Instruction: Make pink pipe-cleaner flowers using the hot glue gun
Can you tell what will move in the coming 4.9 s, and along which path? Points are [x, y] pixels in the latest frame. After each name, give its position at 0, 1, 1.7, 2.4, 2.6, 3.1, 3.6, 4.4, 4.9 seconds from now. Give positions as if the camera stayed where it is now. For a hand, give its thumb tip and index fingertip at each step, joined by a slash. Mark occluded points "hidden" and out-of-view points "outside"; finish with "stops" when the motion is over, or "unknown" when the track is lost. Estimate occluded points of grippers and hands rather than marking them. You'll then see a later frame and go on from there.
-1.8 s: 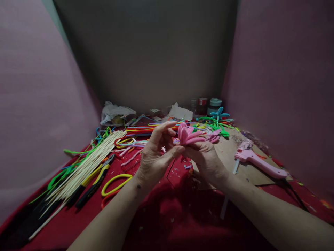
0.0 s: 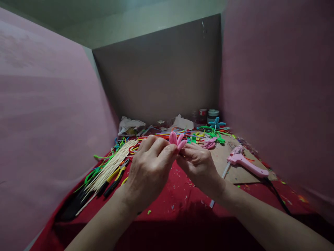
pink pipe-cleaner flower: [177, 143] [171, 146] [174, 146] [176, 148] [177, 151] [176, 162] [175, 160] [181, 143] [186, 140]
left hand: [178, 154]/[179, 154] [160, 160]/[174, 158] [167, 155]/[173, 152] [171, 154]/[174, 143] [164, 150]/[172, 145] [181, 146]/[181, 147] [179, 141]/[179, 138] [163, 149]/[162, 144] [183, 152]/[181, 150]
right hand: [177, 152]/[177, 163] [170, 156]/[163, 155] [171, 155]/[167, 153] [174, 154]/[169, 154] [175, 157]/[173, 163] [175, 169]/[186, 175] [175, 166]/[174, 172] [178, 150]/[178, 147] [181, 144]/[181, 144]

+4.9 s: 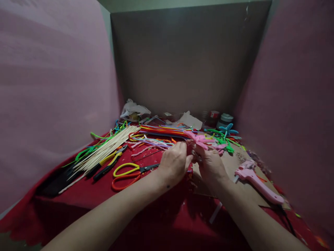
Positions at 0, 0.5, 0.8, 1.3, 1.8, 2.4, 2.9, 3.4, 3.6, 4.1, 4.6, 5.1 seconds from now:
pink pipe-cleaner flower: [197, 140] [194, 141] [191, 141] [191, 141] [192, 144] [193, 145] [190, 147] [188, 150] [186, 152] stops
left hand: [190, 153]/[188, 150] [188, 150]/[192, 151] [190, 148]/[186, 157] [190, 150]/[187, 158] [184, 140]/[180, 156] [189, 154]/[189, 156] [199, 158]/[190, 161] [183, 141]/[181, 147] [181, 144]/[185, 137] [184, 158]/[187, 135] [179, 162]/[189, 134] [179, 162]/[190, 139]
right hand: [192, 144]/[191, 144] [189, 146]/[188, 146] [186, 147]/[184, 148] [188, 147]/[187, 157] [192, 150]/[187, 150] [190, 150]/[186, 150] [191, 153]/[189, 152] [189, 156]/[186, 155] [186, 160]/[182, 157] [187, 157]/[184, 155] [185, 159]/[181, 157] [186, 157]/[182, 158]

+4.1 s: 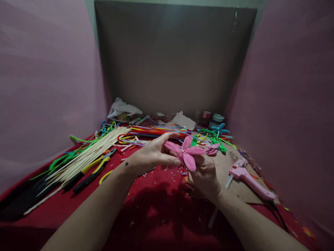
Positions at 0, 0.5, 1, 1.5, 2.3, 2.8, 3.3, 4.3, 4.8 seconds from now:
pink pipe-cleaner flower: [183, 152] [182, 154] [183, 154] [188, 148] [191, 143] [186, 142] [185, 141] [187, 142] [183, 138]
left hand: [181, 162]/[183, 136] [176, 166]/[186, 135] [176, 166]/[186, 140] [186, 169]/[197, 161] [186, 156]/[187, 153] [186, 150]/[184, 157] [187, 149]/[184, 154] [188, 150]/[183, 156] [183, 146]/[177, 153]
right hand: [184, 159]/[181, 157] [182, 161]/[177, 160] [183, 160]/[179, 161] [187, 155]/[181, 154] [189, 146]/[184, 142] [185, 147]/[179, 149] [185, 146]/[181, 149] [185, 147]/[181, 149] [181, 144]/[179, 145]

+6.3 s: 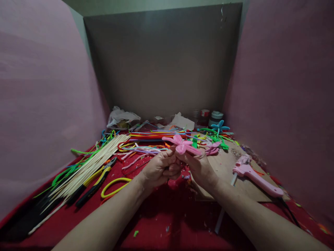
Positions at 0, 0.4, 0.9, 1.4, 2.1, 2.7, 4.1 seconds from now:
pink pipe-cleaner flower: [181, 144] [180, 156] [177, 168] [177, 170] [185, 144] [183, 143] [181, 144]
left hand: [179, 157]/[177, 164] [178, 168]/[173, 175] [179, 175]/[184, 169] [177, 175]/[182, 166] [181, 159]/[180, 164] [179, 151]/[176, 161] [182, 150]/[176, 161]
right hand: [177, 152]/[179, 161] [176, 167]/[176, 177] [171, 181]/[170, 182] unknown

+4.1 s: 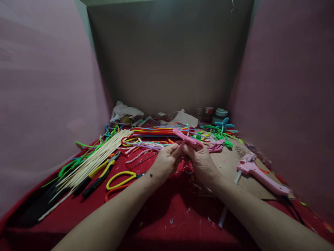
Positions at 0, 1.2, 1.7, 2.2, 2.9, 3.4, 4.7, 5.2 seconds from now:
left hand: [187, 145]/[181, 156] [190, 154]/[187, 157] [185, 156]/[183, 159] [187, 149]/[183, 157] [184, 150]/[186, 157] [187, 163]/[185, 164] [183, 162]/[191, 158] [189, 159]/[183, 161]
right hand: [184, 145]/[179, 145] [186, 144]/[185, 150] [185, 146]/[184, 146] [185, 146]/[181, 148] [186, 147]/[188, 152] [186, 146]/[184, 149] [188, 144]/[182, 150] [187, 146]/[185, 148]

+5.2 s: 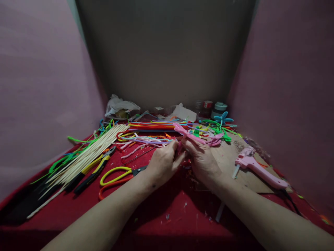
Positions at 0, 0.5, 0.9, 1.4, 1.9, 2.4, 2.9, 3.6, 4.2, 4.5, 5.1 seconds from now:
pink pipe-cleaner flower: [186, 135] [185, 134] [186, 133] [186, 133] [187, 133] [187, 135] [185, 132] [185, 133] [189, 130] stops
left hand: [186, 153]/[180, 155] [181, 147]/[183, 151] [183, 143]/[180, 152] [181, 143]/[182, 153] [185, 145]/[183, 156] [180, 147]/[182, 151] [182, 141]/[180, 152] [181, 143]/[180, 155] [181, 142]/[185, 152] [182, 144]/[185, 152] [183, 145]/[185, 152]

